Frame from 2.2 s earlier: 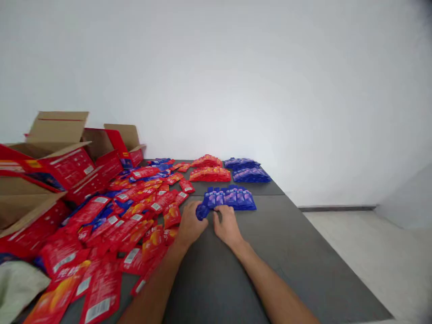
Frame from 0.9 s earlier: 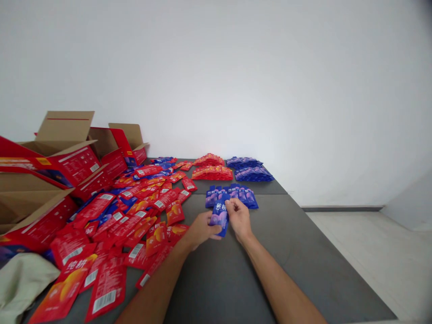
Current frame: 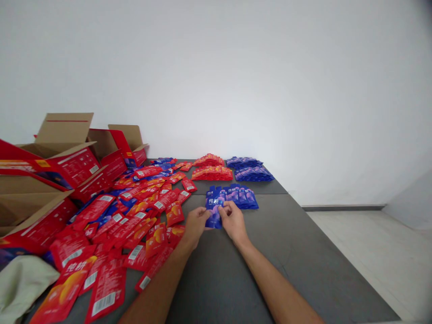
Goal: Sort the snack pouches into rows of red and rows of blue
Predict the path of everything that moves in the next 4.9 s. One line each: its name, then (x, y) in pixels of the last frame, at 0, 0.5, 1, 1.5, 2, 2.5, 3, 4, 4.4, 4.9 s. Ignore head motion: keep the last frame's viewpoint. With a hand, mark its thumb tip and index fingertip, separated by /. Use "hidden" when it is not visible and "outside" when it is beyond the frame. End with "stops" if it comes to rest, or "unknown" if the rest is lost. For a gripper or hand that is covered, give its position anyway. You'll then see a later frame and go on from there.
blue snack pouch: (215, 215) (213, 208) (219, 196) (224, 193) (224, 193) hidden hidden hidden hidden hidden
left hand: (213, 211)/(212, 213) (212, 212)/(211, 210) (211, 207)/(211, 207) (208, 207)/(209, 207) (210, 209)/(210, 208) (202, 207)/(205, 205) (139, 206)/(146, 201) unknown
right hand: (220, 206)/(221, 207) (210, 220)/(217, 210) (216, 205)/(223, 198) (218, 198)/(226, 193) (219, 198)/(227, 194) (209, 197)/(214, 195) (152, 206)/(151, 208) (123, 211)/(117, 205) (121, 217)/(118, 212) (127, 213)/(122, 207)

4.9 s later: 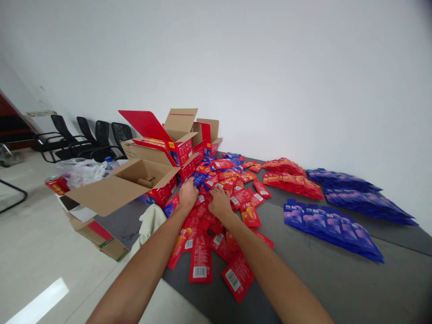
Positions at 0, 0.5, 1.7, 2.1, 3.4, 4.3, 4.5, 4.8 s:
blue snack pouch: hidden hidden hidden hidden (223, 200) (215, 193) stops
blue snack pouch: hidden (217, 188) (226, 192) (225, 195) hidden hidden hidden hidden
left hand: (194, 186)/(195, 179) (202, 189)/(209, 184) (207, 186)/(203, 188) (207, 187)/(201, 185) (219, 199)/(224, 200) (200, 182)/(198, 179) (198, 181)/(197, 178) (200, 183)/(199, 175)
right hand: (212, 200)/(209, 193) (215, 189)/(225, 179) (228, 190)/(227, 191) (227, 193)/(228, 191) (223, 192)/(223, 191) (215, 188)/(219, 183) stops

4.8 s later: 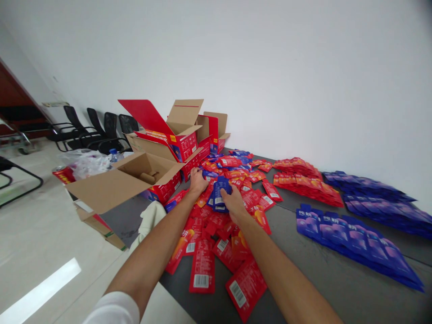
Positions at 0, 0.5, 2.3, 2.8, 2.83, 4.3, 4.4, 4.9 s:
blue snack pouch: (221, 194) (222, 195) (300, 257) (306, 252) (306, 253) (316, 238) (325, 239) (323, 222)
left hand: (205, 181)/(204, 172) (201, 178)/(206, 176) (286, 243)/(281, 240) (304, 238)/(306, 231) (304, 239)/(306, 231) (314, 243)/(310, 243) (321, 247)/(319, 243) (322, 226)/(314, 213)
right hand: (222, 189)/(225, 183) (223, 189)/(226, 184) (301, 245)/(298, 233) (316, 246)/(315, 232) (316, 247)/(315, 231) (346, 251)/(325, 248) (344, 250)/(326, 245) (354, 256)/(349, 238)

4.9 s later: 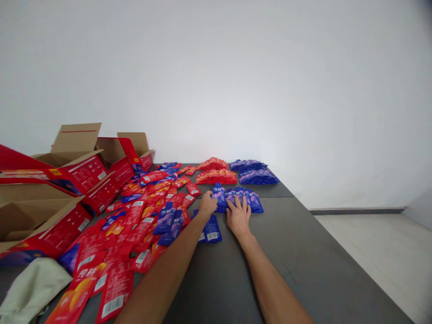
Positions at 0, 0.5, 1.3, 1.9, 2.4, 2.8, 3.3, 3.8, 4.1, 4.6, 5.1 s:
blue snack pouch: (212, 230) (212, 230) (212, 230) (205, 226) (207, 215) (213, 210) (232, 200) (250, 196) (250, 198) stops
left hand: (217, 200)/(214, 194) (217, 202)/(216, 202) (211, 205)/(212, 201) (200, 218)/(203, 212) (200, 209)/(200, 203) (214, 211)/(211, 208) (232, 202)/(232, 203) (231, 202)/(234, 199) (220, 209)/(221, 208) (204, 218)/(207, 212) (203, 220)/(207, 215)
right hand: (229, 210)/(228, 200) (234, 209)/(230, 202) (231, 209)/(227, 203) (203, 236)/(204, 226) (217, 214)/(212, 211) (222, 209)/(219, 206) (230, 211)/(237, 198) (247, 202)/(253, 201) (246, 202)/(252, 202) (245, 201)/(251, 197) (209, 232)/(210, 228)

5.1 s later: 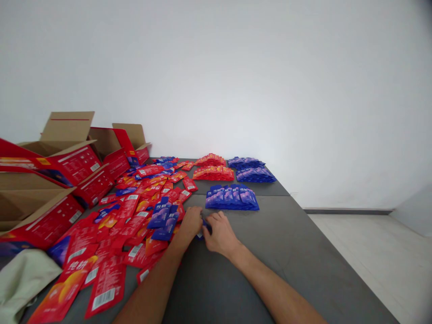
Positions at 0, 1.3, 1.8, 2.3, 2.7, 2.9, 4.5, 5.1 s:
blue snack pouch: (203, 227) (206, 209) (225, 199) (247, 193) (248, 193) (248, 194) hidden hidden
blue snack pouch: (159, 214) (159, 214) (159, 214) (159, 214) (159, 214) (159, 214) (169, 217) (198, 199)
left hand: (199, 216)/(203, 211) (207, 203)/(207, 203) (222, 209)/(220, 204) (236, 198)/(234, 190) (237, 198)/(237, 193) (238, 199)/(238, 199) (167, 213)/(160, 204) (196, 203)/(195, 208)
right hand: (204, 228)/(206, 224) (218, 212)/(217, 218) (230, 202)/(230, 203) (251, 201)/(249, 191) (243, 203)/(242, 194) (242, 204)/(242, 194) (178, 220)/(175, 216) (202, 206)/(203, 213)

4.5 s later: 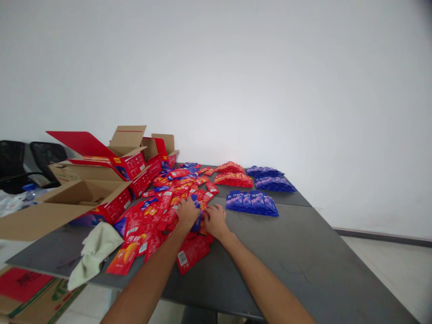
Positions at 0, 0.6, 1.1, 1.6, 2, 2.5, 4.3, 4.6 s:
blue snack pouch: (196, 212) (222, 199) (241, 197) (251, 196) (252, 198) (253, 198) hidden hidden
blue snack pouch: (193, 220) (193, 220) (193, 220) (193, 220) (193, 220) (193, 220) (209, 203) (218, 205)
left hand: (197, 208)/(191, 200) (221, 202)/(220, 206) (238, 198)/(239, 203) (245, 202)/(247, 197) (247, 204)/(248, 199) (246, 204)/(248, 200) (212, 206)/(207, 199) (216, 205)/(215, 209)
right hand: (207, 214)/(203, 211) (227, 205)/(227, 211) (247, 207)/(249, 196) (257, 206)/(258, 199) (257, 207)/(259, 200) (256, 207)/(259, 199) (212, 215)/(211, 217) (221, 211)/(222, 209)

